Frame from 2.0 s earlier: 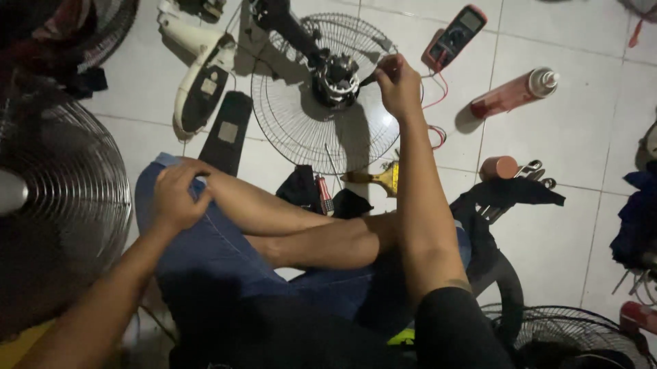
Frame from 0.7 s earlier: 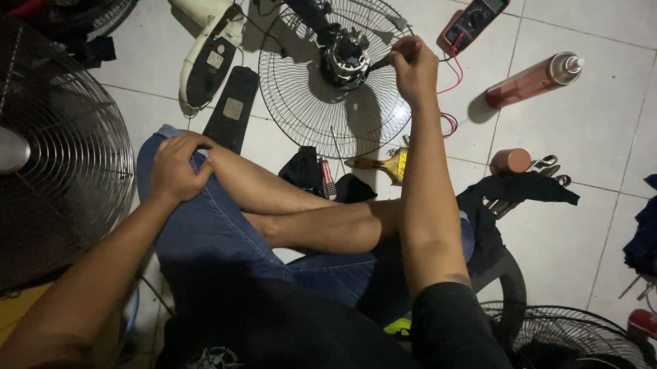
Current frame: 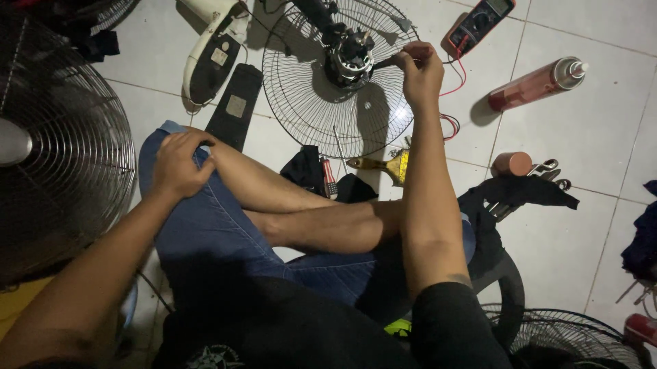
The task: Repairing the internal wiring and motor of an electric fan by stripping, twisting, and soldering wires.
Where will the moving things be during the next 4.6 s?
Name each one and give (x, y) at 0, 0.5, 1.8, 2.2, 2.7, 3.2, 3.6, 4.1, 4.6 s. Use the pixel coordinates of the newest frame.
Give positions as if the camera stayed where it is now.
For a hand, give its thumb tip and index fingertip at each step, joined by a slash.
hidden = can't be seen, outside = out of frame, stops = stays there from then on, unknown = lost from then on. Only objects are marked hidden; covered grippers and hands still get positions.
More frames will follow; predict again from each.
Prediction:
red-handled knife: (400, 58) (408, 58) (407, 65) (405, 67) (403, 68) (400, 75) (394, 75) (396, 78) (389, 81)
right hand: (404, 56)/(406, 50) (412, 57)/(412, 51) (412, 65)/(414, 59) (412, 65)/(412, 61) (411, 66)/(413, 59) (407, 70)/(408, 63) (398, 71)/(399, 69) (401, 71)/(402, 72) (392, 72)/(394, 75)

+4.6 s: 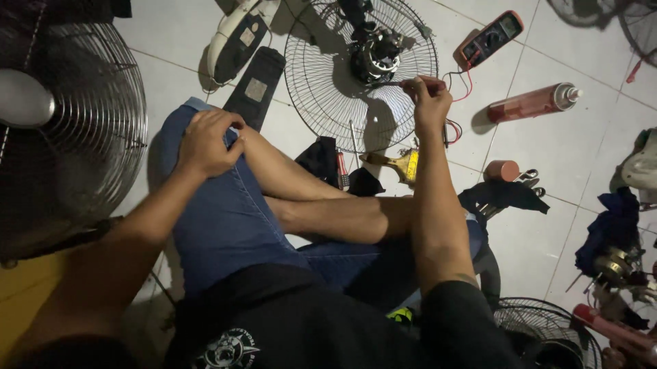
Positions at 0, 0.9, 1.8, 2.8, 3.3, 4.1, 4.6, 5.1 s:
red-handled knife: (413, 85) (396, 131) (375, 137) (401, 147) (490, 177) (410, 206) (521, 235) (418, 139)
black cloth rag: (319, 160) (319, 158) (350, 127) (348, 168) (324, 160) (351, 184) (330, 173) (377, 151)
left hand: (244, 140)/(242, 125) (324, 154)/(308, 139) (327, 116)/(332, 111) (346, 148)/(346, 146) (304, 143)/(309, 146) (326, 184)/(342, 162) (319, 172)/(321, 162) (377, 136)/(384, 127)
right hand: (418, 77)/(419, 79) (426, 116)/(411, 130) (394, 135)/(395, 142) (418, 129)/(412, 135) (529, 160)/(510, 166) (432, 182)/(434, 195) (550, 224)/(539, 223) (413, 136)/(413, 140)

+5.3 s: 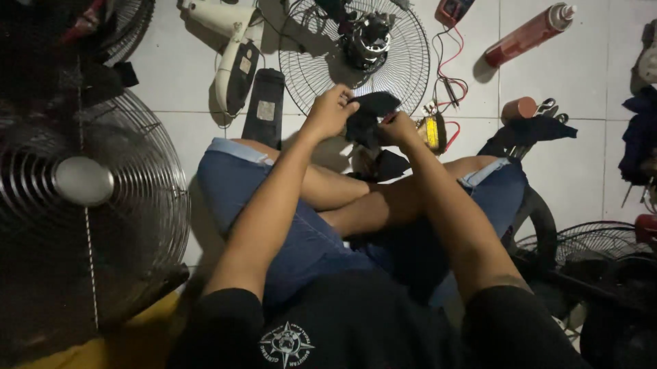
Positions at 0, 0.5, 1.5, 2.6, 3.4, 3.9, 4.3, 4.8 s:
red-handled knife: (388, 120) (352, 152) stops
black cloth rag: (368, 116) (366, 118) (368, 94) (378, 84) (372, 91) (358, 95) (376, 87) (356, 100)
left hand: (357, 108)/(353, 99) (352, 104)/(347, 101) (340, 133)/(339, 101) (339, 132)/(339, 101) (338, 132)/(338, 101) (337, 135)/(337, 102) (337, 133)/(337, 102) (338, 132)/(336, 107)
right hand: (376, 127)/(383, 130) (361, 99)/(367, 87) (365, 83)/(375, 81) (385, 67)/(390, 72) (369, 80)/(369, 75) (357, 87)/(357, 97) (376, 81)/(377, 73) (361, 98)/(356, 99)

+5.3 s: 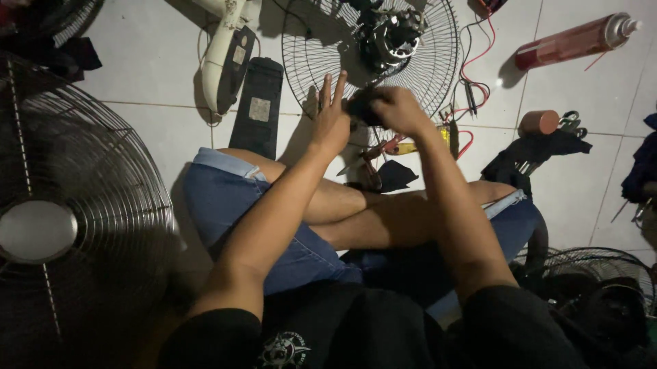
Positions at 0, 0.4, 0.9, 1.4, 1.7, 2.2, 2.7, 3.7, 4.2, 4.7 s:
black cloth rag: (364, 105) (405, 73) (403, 80) (402, 85) (429, 77) (404, 78) (404, 88) (400, 85) (384, 92) (422, 94)
right hand: (376, 104)/(372, 99) (403, 66)/(402, 57) (409, 75)/(412, 70) (412, 77)/(409, 69) (451, 57)/(442, 54) (403, 70)/(403, 58) (406, 68)/(418, 59) (398, 76)/(400, 59) (386, 79)/(389, 84) (429, 72)/(421, 79)

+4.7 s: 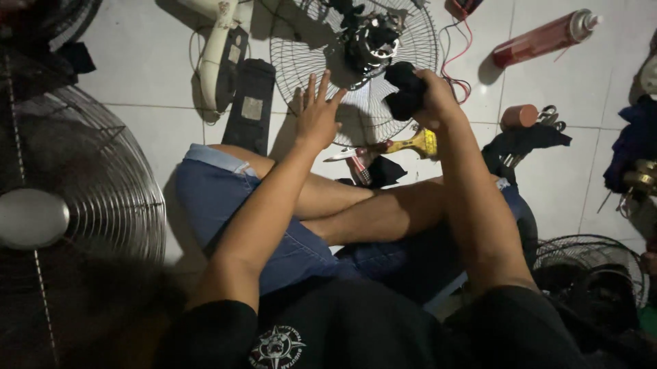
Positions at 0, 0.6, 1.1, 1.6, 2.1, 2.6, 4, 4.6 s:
black cloth rag: (403, 90) (415, 96) (399, 59) (388, 69) (386, 81) (380, 84) (375, 112) (373, 113)
left hand: (334, 124)/(343, 91) (326, 126)/(336, 87) (321, 122)/(338, 84) (321, 120)/(338, 86) (319, 124)/(340, 90) (318, 123)/(339, 91) (372, 105)/(372, 96) (353, 111)/(349, 103)
right hand: (408, 68)/(402, 76) (421, 85)/(410, 72) (392, 52)/(400, 34) (385, 62)/(381, 59) (387, 73)/(386, 83) (385, 74)/(384, 84) (384, 108)/(385, 94) (395, 123)/(403, 122)

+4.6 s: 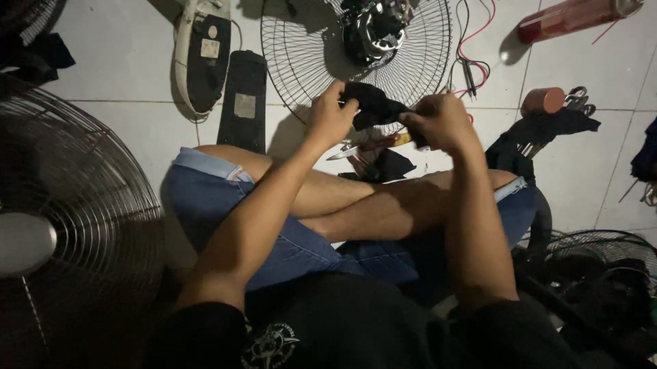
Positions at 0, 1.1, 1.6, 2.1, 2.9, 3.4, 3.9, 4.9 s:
black cloth rag: (378, 108) (391, 110) (392, 113) (393, 109) (390, 117) (392, 116) (392, 115) (395, 99)
left hand: (356, 105)/(352, 95) (343, 125)/(338, 80) (346, 124)/(327, 72) (346, 125)/(328, 74) (344, 121)/(328, 71) (344, 120)/(330, 70) (374, 105)/(377, 77) (353, 116)/(345, 74)
right hand: (401, 120)/(410, 119) (391, 40)/(388, 34) (391, 58)/(386, 46) (391, 45)/(388, 38) (389, 61)/(390, 63) (403, 75)/(394, 82) (401, 91)/(388, 94) (404, 72)/(402, 58)

